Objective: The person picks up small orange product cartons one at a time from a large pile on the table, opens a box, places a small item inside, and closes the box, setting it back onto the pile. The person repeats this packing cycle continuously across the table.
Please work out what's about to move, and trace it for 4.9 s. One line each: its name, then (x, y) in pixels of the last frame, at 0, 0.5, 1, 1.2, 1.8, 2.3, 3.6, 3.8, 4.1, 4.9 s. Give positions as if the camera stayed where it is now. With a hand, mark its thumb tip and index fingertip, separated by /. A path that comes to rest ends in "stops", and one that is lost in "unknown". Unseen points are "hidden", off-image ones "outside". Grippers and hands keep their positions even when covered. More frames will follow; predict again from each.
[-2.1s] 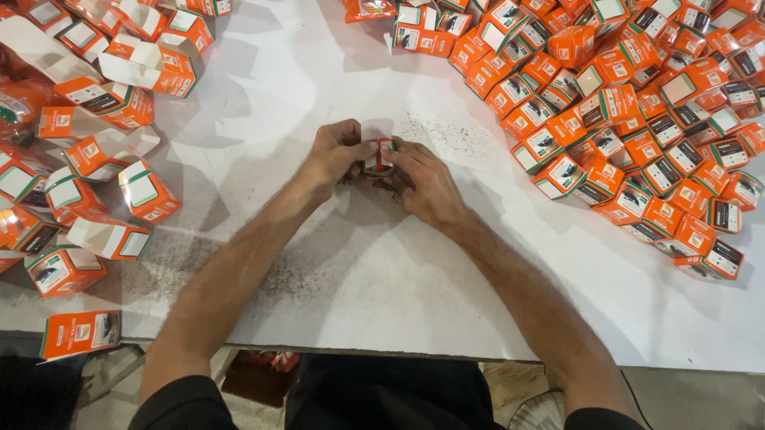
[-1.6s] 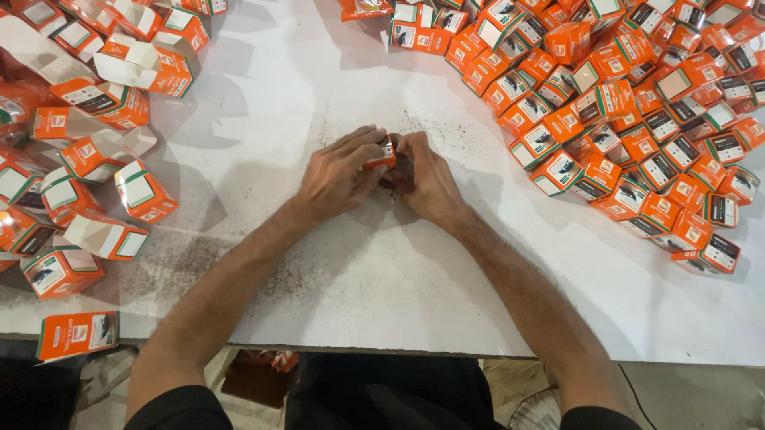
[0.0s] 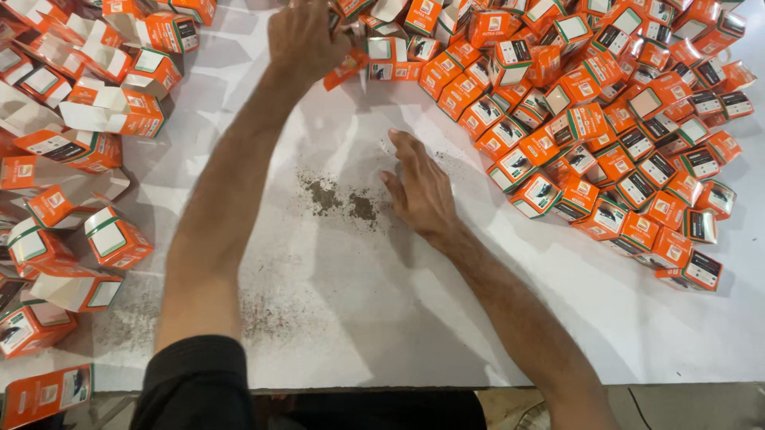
orange carton: hidden (405, 135) (378, 157) (383, 166) (374, 185) (374, 187) (365, 178) (366, 179) (368, 182) (437, 119)
orange plastic packet: (344, 68) (328, 62) (319, 83) (330, 179) (351, 174) (368, 180) (362, 171) hidden hidden hidden
left hand: (336, 13)/outside (373, 79)/(372, 68) (339, 90)/(339, 59) (352, 179)/(374, 140) (346, 182)/(341, 169) (365, 189)/(361, 165) (352, 176)/(364, 163) (351, 166)/(362, 160) (363, 189)/(372, 164) (351, 158)/(339, 128)
right hand: (382, 175)/(394, 133) (392, 158)/(404, 131) (392, 158)/(395, 152) (394, 159)/(387, 149) (375, 198)/(379, 162) (382, 205)/(384, 155) (385, 201)/(371, 168) (385, 199)/(372, 172) (382, 201)/(384, 170) (416, 153)/(432, 127)

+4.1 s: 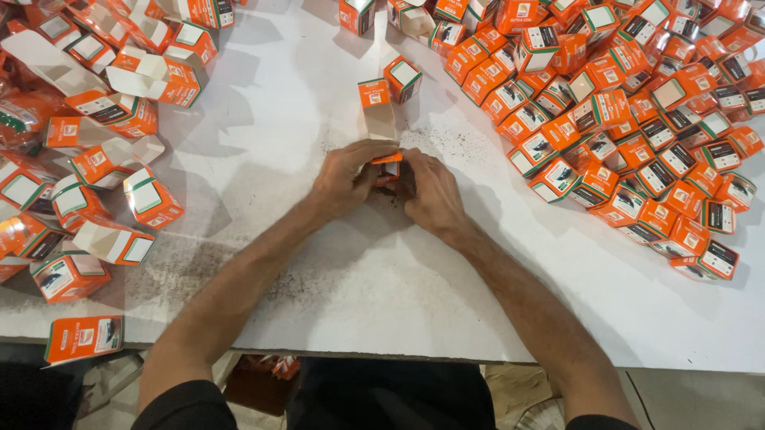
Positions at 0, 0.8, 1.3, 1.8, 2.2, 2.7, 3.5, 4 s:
orange carton: (386, 166) (458, 106) hidden hidden hidden hidden hidden hidden
orange carton: (375, 100) (375, 100) (419, 138) (383, 161) (399, 176) (399, 173) (378, 169) (380, 167)
left hand: (381, 172)/(392, 148) (371, 141)/(361, 111) (397, 47)/(415, 18) unknown
right hand: (398, 187)/(402, 155) (435, 139)/(452, 113) (411, 155)/(416, 123) (385, 186)/(396, 147) (380, 195)/(382, 159) (383, 187)/(387, 144) (393, 188)/(384, 164) (385, 187)/(403, 152)

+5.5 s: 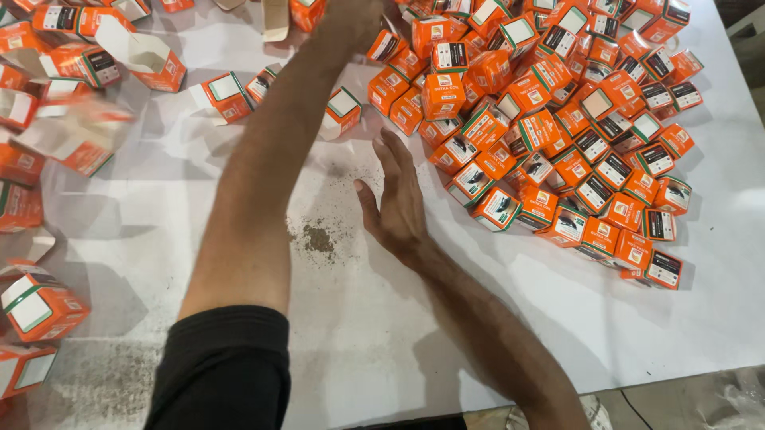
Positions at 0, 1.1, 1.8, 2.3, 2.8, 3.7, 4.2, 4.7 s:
orange carton: (341, 112) (360, 156) (360, 200) (351, 197) (338, 196) (341, 201) (380, 126) hidden
orange plastic packet: hidden (251, 60) (337, 192) (350, 186) (336, 180) hidden hidden hidden
right hand: (357, 182)/(379, 141) (363, 170)/(370, 130) (346, 213)/(338, 181) (356, 208)/(348, 170) (356, 212)/(341, 177) (344, 212)/(360, 178) (369, 153)/(376, 122) (347, 192)/(349, 144)

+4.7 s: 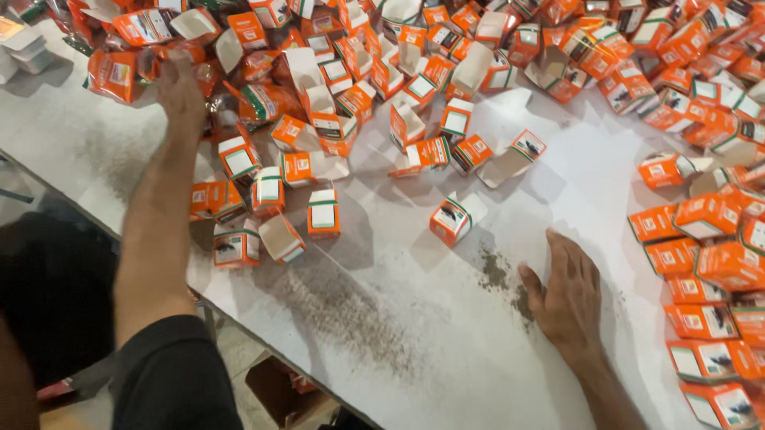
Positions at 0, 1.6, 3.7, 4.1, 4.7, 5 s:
orange carton: hidden hidden (468, 342) (488, 323) (503, 324) (503, 315)
left hand: (183, 22)/(182, 28) outside (426, 281)/(459, 249) unknown
right hand: (525, 269)/(558, 234) (557, 320)/(586, 277) (453, 355)/(474, 315) (485, 349)/(507, 312) (489, 344)/(515, 308) (494, 338)/(521, 306)

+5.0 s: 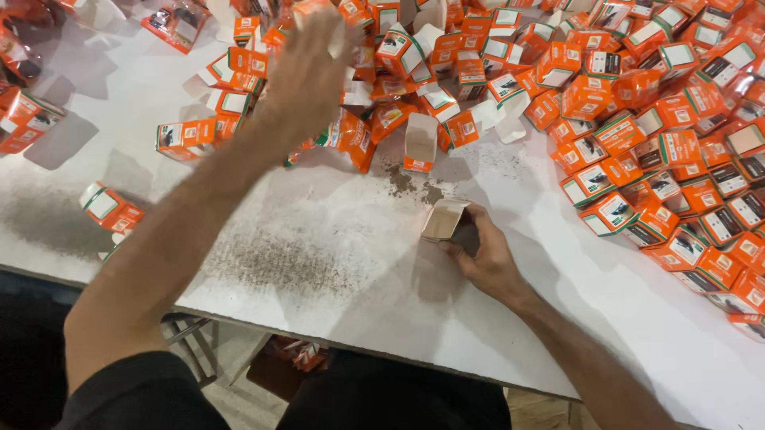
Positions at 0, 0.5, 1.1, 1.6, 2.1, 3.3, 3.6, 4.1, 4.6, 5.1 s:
orange carton: (447, 225) (428, 217) (423, 225) (413, 217) (411, 221) (523, 163) (543, 140) stops
orange carton: (420, 143) (420, 143) (420, 143) (420, 143) (420, 143) (430, 150) (453, 192) (435, 209) (443, 220) (444, 218)
orange plastic packet: (349, 136) (338, 142) (414, 218) (413, 216) hidden hidden hidden hidden hidden hidden
orange plastic packet: (391, 118) (391, 118) (391, 118) (391, 118) (391, 118) (391, 118) (405, 114) (394, 173) (428, 207) (432, 206)
left hand: (337, 91)/(351, 51) (334, 164)/(349, 124) (415, 236)/(420, 208) (413, 215)/(413, 206) (409, 217)/(411, 209) (426, 188)/(436, 171) (416, 134)/(411, 119) (396, 196)/(397, 165) (424, 235)/(434, 204) (427, 216)/(436, 204)
right hand: (441, 245)/(455, 208) (437, 241)/(440, 197) (430, 247)/(429, 203) (424, 247)/(431, 203) (430, 248)/(422, 222) (486, 206)/(512, 172) (445, 224)/(470, 181) (433, 234)/(445, 197) (440, 241)/(446, 198) (433, 237)/(443, 199)

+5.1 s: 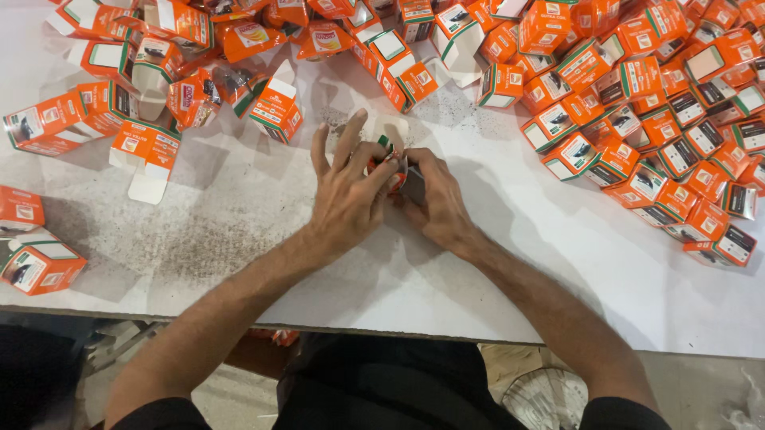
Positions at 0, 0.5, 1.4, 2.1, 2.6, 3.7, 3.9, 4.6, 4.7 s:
orange carton: (404, 179) (384, 171) (381, 183) (392, 172) (509, 116) stops
orange carton: (276, 110) (276, 110) (276, 110) (276, 110) (391, 148) (399, 181) (391, 179) (382, 170) (378, 167)
orange plastic packet: (324, 41) (324, 41) (324, 41) (324, 41) (324, 41) (386, 171) (377, 172) (382, 165) hidden
left hand: (387, 178)/(395, 164) (383, 167)/(375, 152) (379, 202)/(383, 174) (373, 202)/(384, 188) (365, 157)/(356, 130) (379, 191)/(385, 164) (376, 194)/(382, 169) (379, 156)/(372, 152) (376, 161)/(372, 155)
right hand: (396, 199)/(402, 157) (393, 199)/(400, 153) (398, 207)/(405, 171) (405, 201)/(396, 185) (394, 179)/(405, 132) (397, 204)/(390, 164) (396, 203)/(391, 162) (394, 197)/(402, 146) (396, 195)/(393, 150)

